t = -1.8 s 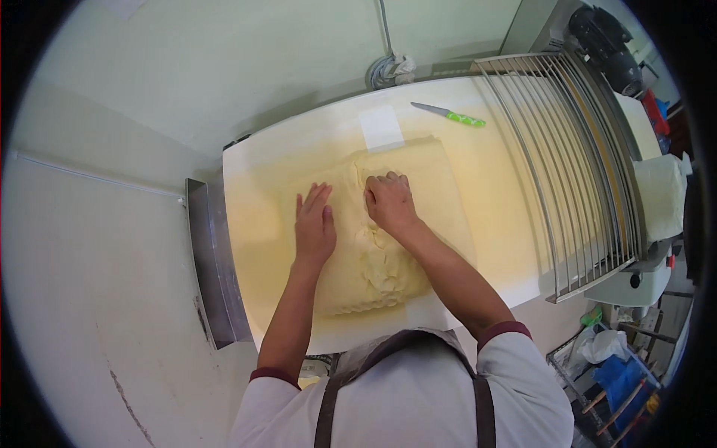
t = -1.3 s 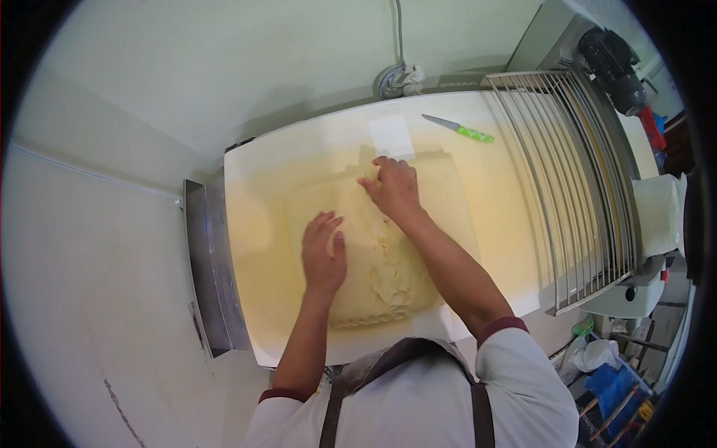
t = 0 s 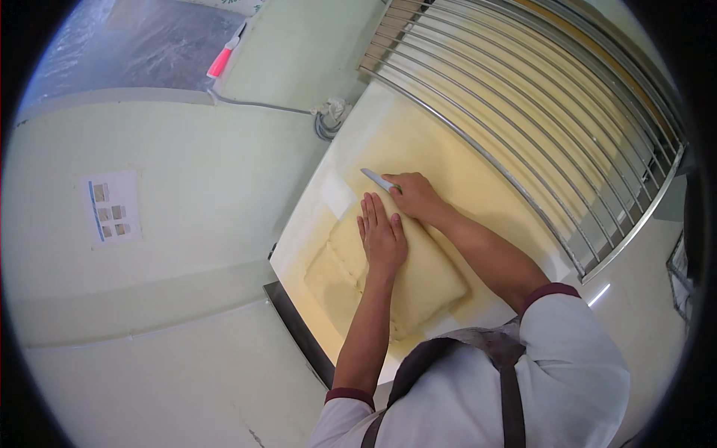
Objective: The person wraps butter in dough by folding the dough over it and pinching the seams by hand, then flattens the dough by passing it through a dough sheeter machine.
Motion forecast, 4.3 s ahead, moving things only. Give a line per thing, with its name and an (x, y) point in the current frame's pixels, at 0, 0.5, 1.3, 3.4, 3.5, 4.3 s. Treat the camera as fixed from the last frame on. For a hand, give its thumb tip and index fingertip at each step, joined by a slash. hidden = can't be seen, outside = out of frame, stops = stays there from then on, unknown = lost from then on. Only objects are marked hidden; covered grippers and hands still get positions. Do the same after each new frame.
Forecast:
green-handled knife: (389, 186) (409, 210) (417, 331) (560, 316) (594, 267) hidden
right hand: (394, 188)/(386, 174) (413, 211)/(403, 197) (428, 325)/(424, 294) (554, 299)/(553, 306) (602, 258)/(598, 267) unknown

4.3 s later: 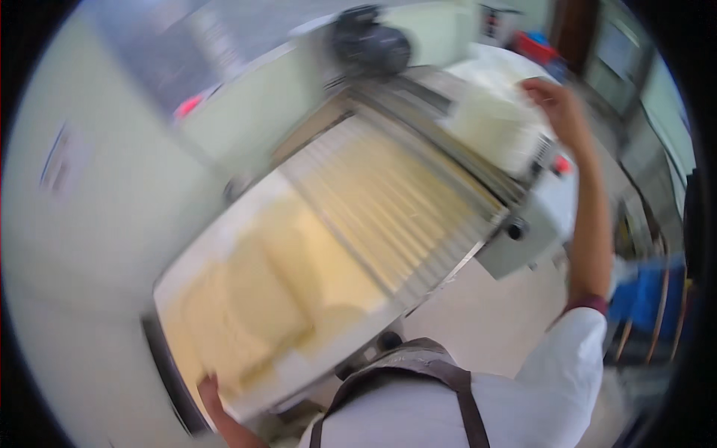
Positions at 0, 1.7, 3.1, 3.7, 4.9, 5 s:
pale yellow dough slab: (247, 314) (247, 314) (241, 322) (263, 274) (273, 283) (273, 284)
left hand: (212, 373)/(210, 372) (228, 341)/(213, 325) (194, 304)/(196, 300) (236, 216)/(237, 197) (210, 264)/(215, 256) (206, 267)/(215, 259)
right hand: (527, 99)/(522, 98) (325, 305)/(322, 294) (224, 249)/(230, 264) (322, 240)/(310, 242) (207, 263)/(201, 240) (205, 262)/(198, 241)

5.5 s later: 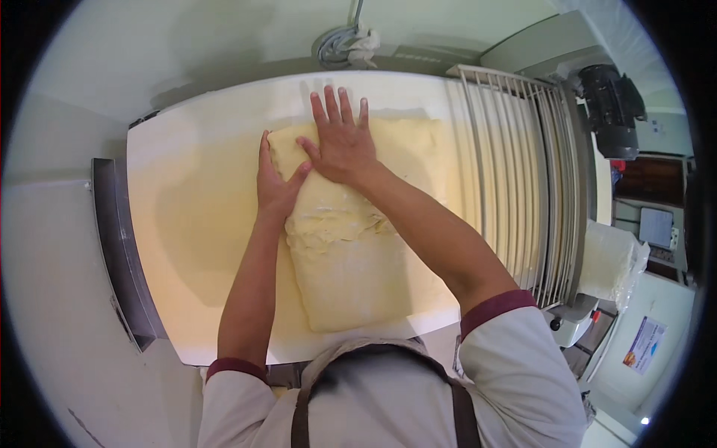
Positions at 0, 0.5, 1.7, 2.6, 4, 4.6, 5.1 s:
pale yellow dough slab: (358, 224) (367, 221) (368, 243) (366, 256) (396, 226) (393, 242) (377, 250)
left hand: (309, 162)/(269, 130) (307, 165)/(271, 128) (340, 298)/(324, 278) (324, 307)/(325, 291) (414, 202)/(421, 164) (428, 221)/(429, 182) (408, 251)/(401, 207)
right hand: (307, 133)/(324, 88) (382, 122)/(403, 86) (395, 263)/(420, 227) (306, 273)/(321, 234) (375, 174)/(400, 132) (404, 219)/(415, 173) (357, 240)/(362, 192)

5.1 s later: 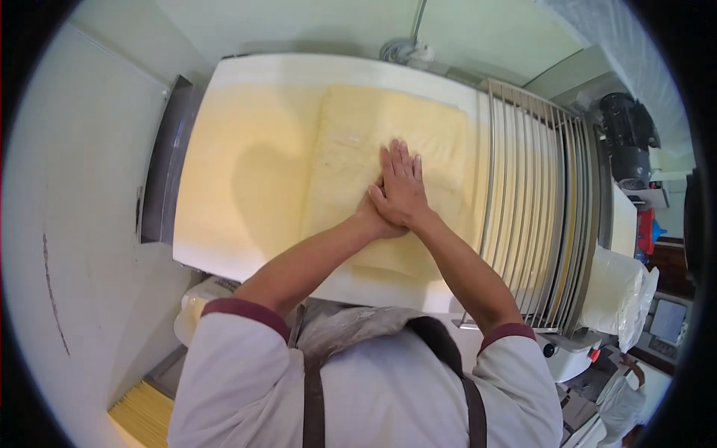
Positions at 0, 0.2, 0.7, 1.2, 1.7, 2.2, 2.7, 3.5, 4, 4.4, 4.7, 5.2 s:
pale yellow dough slab: (383, 179) (390, 174) (388, 175) (374, 163) (394, 185) (589, 268) stops
left hand: (412, 212)/(415, 170) (388, 191)/(388, 148) (374, 151)/(355, 115) (378, 196)/(366, 164) (446, 248)/(440, 220) (486, 370)/(483, 362) (536, 364)/(532, 360) (534, 377)/(534, 369) (543, 368)/(542, 360) (548, 365)/(545, 359) (547, 363)/(541, 359) (537, 362)/(530, 358)
right hand: (371, 182)/(385, 143) (340, 164)/(355, 126) (463, 244)/(478, 211) (610, 359)/(616, 352) (595, 329)/(588, 325) (597, 305)/(588, 298) (592, 315)/(585, 317) (569, 368)/(572, 371) (539, 364)/(536, 349) (533, 340)/(535, 324) (534, 344)/(536, 324) (546, 375)/(545, 382)

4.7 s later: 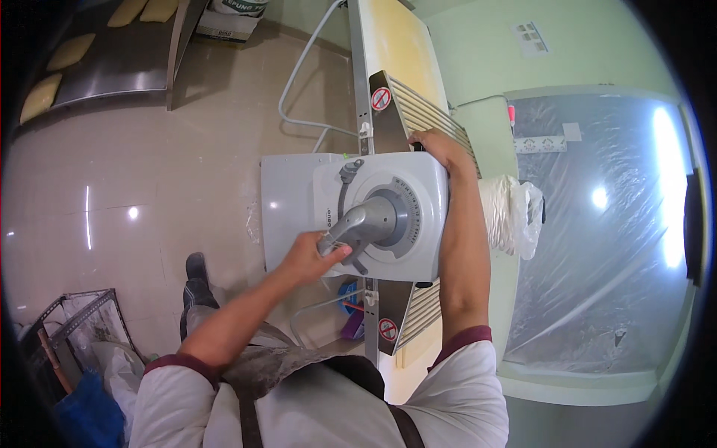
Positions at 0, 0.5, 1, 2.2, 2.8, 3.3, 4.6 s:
pale yellow dough slab: (432, 265) (432, 265) (432, 265) (432, 265) (432, 265) hidden (453, 318)
gray sheeter adjustment lever: (345, 230) (352, 222) (348, 228) (347, 219) (340, 214) (347, 218) (316, 181)
left hand: (351, 248)/(336, 253) (341, 231)/(331, 225) (328, 223)/(316, 221) (336, 232)/(327, 221) (324, 209)/(309, 204) (331, 228)/(318, 228) (309, 182)/(294, 168)
right hand: (412, 133)/(416, 140) (399, 173)/(419, 139) (431, 262)/(447, 242) (445, 260)/(458, 239) (426, 222)/(439, 199) (413, 134)/(414, 136) (415, 350)/(424, 350)

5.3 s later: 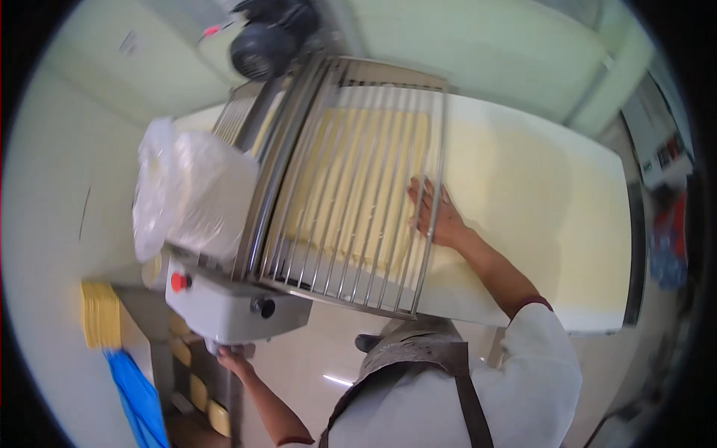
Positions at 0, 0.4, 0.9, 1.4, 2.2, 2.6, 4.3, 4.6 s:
pale yellow dough slab: (361, 188) (128, 259) stops
gray sheeter adjustment lever: (222, 348) (225, 344) (237, 330) (243, 325) (249, 322) (226, 334) (217, 352) (217, 352)
left hand: (218, 347)/(222, 337) (226, 345)/(231, 339) (240, 333)/(241, 331) (251, 330)/(252, 331) (255, 329)/(249, 329) (225, 338)/(213, 326) (155, 256)/(157, 261) (161, 251)/(160, 251)
right hand: (410, 222)/(408, 189) (427, 235)/(418, 216) (266, 281)/(265, 264) (269, 246)/(263, 248) (197, 177)/(202, 174) (141, 116)/(142, 130) (537, 239)/(533, 232) (646, 273)/(645, 266)

